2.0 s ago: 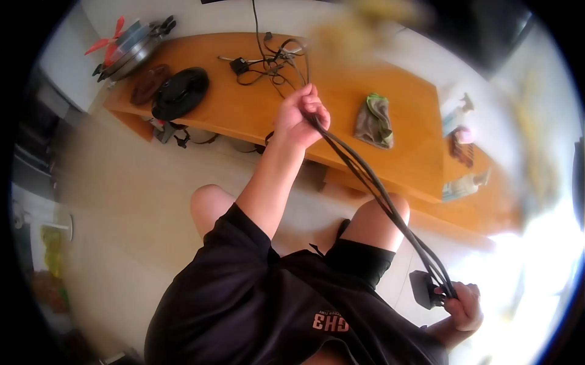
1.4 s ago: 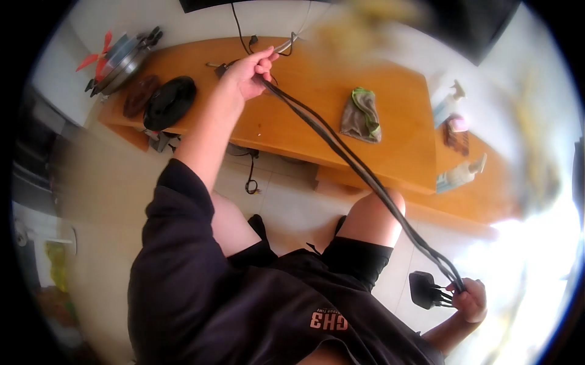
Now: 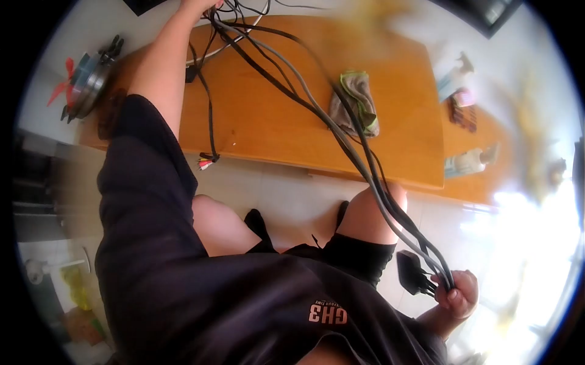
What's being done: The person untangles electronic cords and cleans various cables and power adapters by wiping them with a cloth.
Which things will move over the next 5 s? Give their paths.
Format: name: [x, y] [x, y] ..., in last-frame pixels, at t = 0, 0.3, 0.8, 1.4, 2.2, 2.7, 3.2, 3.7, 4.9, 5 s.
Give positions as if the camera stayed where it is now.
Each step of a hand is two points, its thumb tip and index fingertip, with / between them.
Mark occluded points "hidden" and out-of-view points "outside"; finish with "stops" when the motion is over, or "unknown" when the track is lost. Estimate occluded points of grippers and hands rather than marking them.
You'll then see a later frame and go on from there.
black set-top box: [409, 272] [392, 266] [278, 269] [248, 281] [251, 270] [259, 268] [253, 273] [245, 278] [251, 273] [252, 273]
bundle of black and grey cables: [329, 123] [304, 144] [357, 150] [243, 220] [197, 209] [200, 189] [196, 205] [200, 207] [215, 206] [219, 204]
grey cloth with green trim: [355, 105] [355, 105] [355, 105] [355, 105] [355, 105] [364, 119] [354, 141] [260, 233] [277, 239] [270, 238]
left hand: outside [240, 33]/[227, 40] [214, 148]/[225, 149] [268, 251]/[270, 229] [240, 235]/[250, 224] [245, 234]/[251, 227] [246, 234]/[253, 232] [249, 235]/[253, 231] [261, 241]/[260, 237] [263, 244]/[261, 239]
right hand: [449, 290]/[440, 275] [448, 267]/[426, 251] [389, 207]/[342, 173] [222, 164]/[205, 172] [261, 226]/[262, 223] [362, 115]/[362, 104] [370, 142]/[353, 134] [257, 252]/[250, 224] [269, 250]/[264, 234] [261, 247]/[259, 235]

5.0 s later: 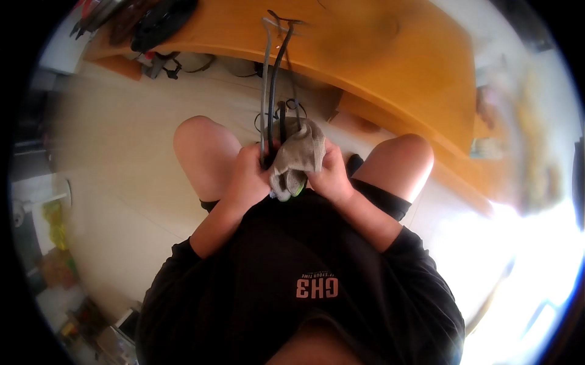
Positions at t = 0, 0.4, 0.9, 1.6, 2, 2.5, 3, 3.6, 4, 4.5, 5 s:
black set-top box: [275, 187] [281, 189] [228, 210] [208, 187] stops
bundle of black and grey cables: [271, 73] [272, 67] [283, 58] [312, 17] [312, 17] [312, 17] [312, 17] [312, 17] [290, 52] [306, 54] [319, 30]
grey cloth with green trim: [297, 155] [328, 116] [380, 102] [334, 132] [354, 112] [327, 133] [323, 130] [383, 81] [298, 122] [386, 215] [485, 216]
left hand: [288, 160]/[285, 154] [285, 166]/[284, 163] [240, 180]/[239, 179] [272, 164]/[273, 144] [289, 168]/[287, 164] [310, 186]/[311, 163] [308, 187]/[314, 176] [252, 208]/[264, 203] [265, 46]/[284, 40] [280, 9]/[288, 11] outside
right hand: [288, 160]/[288, 144] [334, 109]/[332, 99] [396, 99]/[395, 82] [346, 132]/[346, 120] [373, 108]/[370, 93] [334, 136]/[333, 124] [340, 127]/[338, 118] [417, 77]/[400, 60] [310, 133]/[307, 124] [398, 236]/[389, 220] [497, 189]/[516, 190]

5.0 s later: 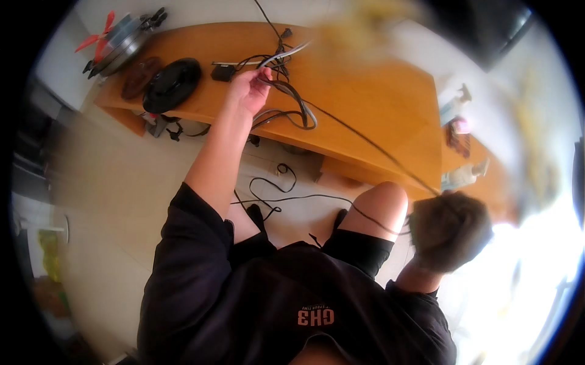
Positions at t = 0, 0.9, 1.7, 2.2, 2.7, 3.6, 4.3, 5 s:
bundle of black and grey cables: [300, 108] [293, 125] [316, 130] [316, 135] [336, 125] [329, 130] stops
grey cloth with green trim: [448, 230] [478, 144] [398, 91] stops
black power adapter with thin cord: [223, 72] [223, 72] [223, 72] [223, 72] [241, 91] [242, 103] [249, 105] [201, 49]
left hand: [255, 70]/[262, 68] [277, 80]/[277, 81] [285, 94]/[292, 102] [287, 83]/[274, 60] [293, 59]/[286, 56] [259, 69]/[264, 63] [250, 112]/[246, 87] [214, 50]/[209, 36]
right hand: [444, 203]/[457, 199] [490, 145]/[488, 133] [297, 74]/[289, 78] [301, 99]/[298, 98] [364, 93]/[359, 92] [351, 98]/[345, 95] [363, 92]/[357, 90] [366, 109]/[360, 106]

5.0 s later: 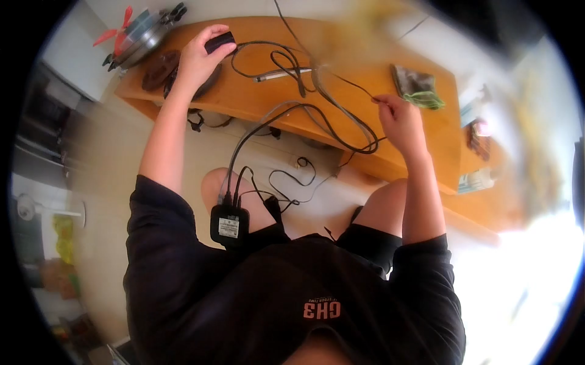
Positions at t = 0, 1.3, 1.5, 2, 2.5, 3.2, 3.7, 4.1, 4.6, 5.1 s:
bundle of black and grey cables: [347, 128] [347, 128] [353, 126] [364, 127] [362, 125] [357, 130] [347, 126] [347, 123] [341, 111] [309, 108]
black power adapter with thin cord: [219, 43] [271, 62] [280, 59] [294, 62] [303, 44] [322, 43] [298, 51] [351, 88] [439, 175] [391, 207]
left hand: [233, 44]/[227, 30] [257, 60]/[272, 59] [263, 58]/[280, 58] [282, 55]/[293, 64] [310, 42]/[300, 42] [320, 29]/[322, 53] [295, 35]/[291, 54] [290, 41]/[293, 48] [276, 63]/[277, 59] [341, 149]/[339, 138]
right hand: [383, 105]/[377, 101] [405, 104]/[399, 100] [410, 113]/[402, 109] [456, 126]/[447, 114] [426, 170]/[420, 163] [418, 173]/[415, 166] [435, 156]/[430, 153] [495, 162]/[490, 163] [544, 180]/[545, 139] [528, 168]/[533, 138]

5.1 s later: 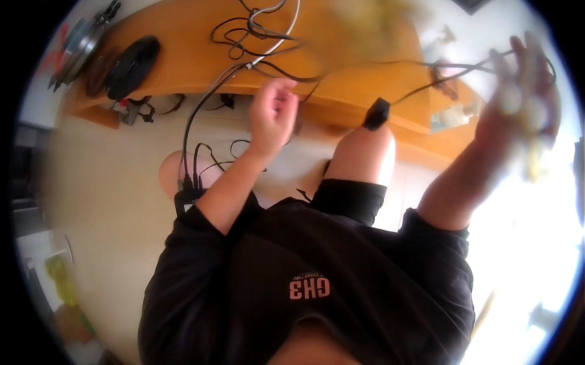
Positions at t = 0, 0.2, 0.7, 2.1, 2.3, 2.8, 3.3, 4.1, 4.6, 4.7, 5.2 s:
bundle of black and grey cables: [261, 62] [261, 62] [261, 62] [261, 62] [261, 62] [271, 84] [301, 59] [289, 71] [292, 84] [298, 82] [302, 50]
black power adapter with thin cord: [377, 114] [333, 120] [307, 149] [179, 79] [125, 139] [161, 135] [178, 133] [221, 86] [252, 78] [262, 76] [278, 73]
left hand: [295, 98]/[292, 86] [315, 95]/[302, 80] [306, 88]/[313, 77] [309, 91]/[252, 73] [307, 82]/[250, 60] [315, 119]/[286, 68] [305, 97]/[294, 79] [252, 79]/[260, 77] [272, 74]/[272, 80] [273, 77]/[274, 81] [296, 80]/[298, 81]
right hand: [524, 88]/[522, 56] [523, 51]/[523, 37] unknown

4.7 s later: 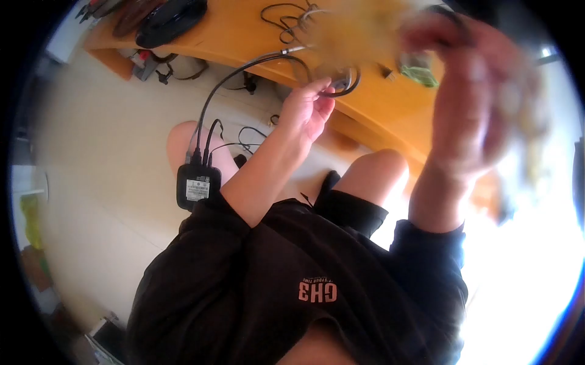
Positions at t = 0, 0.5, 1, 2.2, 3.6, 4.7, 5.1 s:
bundle of black and grey cables: [342, 91] [356, 65] [363, 83] stops
grey cloth with green trim: [417, 69] [417, 69] [417, 69] [417, 69] hidden [388, 179] [378, 178]
black power adapter with thin cord: [336, 78] [331, 76] [332, 179] [334, 201] [343, 179] [316, 182] [314, 176]
left hand: [325, 79]/[322, 83] [347, 90]/[346, 91] [335, 148]/[342, 157] [342, 212]/[348, 192] [351, 171]/[359, 166] [316, 196]/[318, 165] [311, 187]/[322, 161]
right hand: [473, 71]/[444, 15] [417, 51]/[379, 30] [446, 106]/[431, 100] [467, 174]/[466, 154] [434, 106]/[432, 95] [421, 174]/[407, 159] [403, 175]/[390, 156]

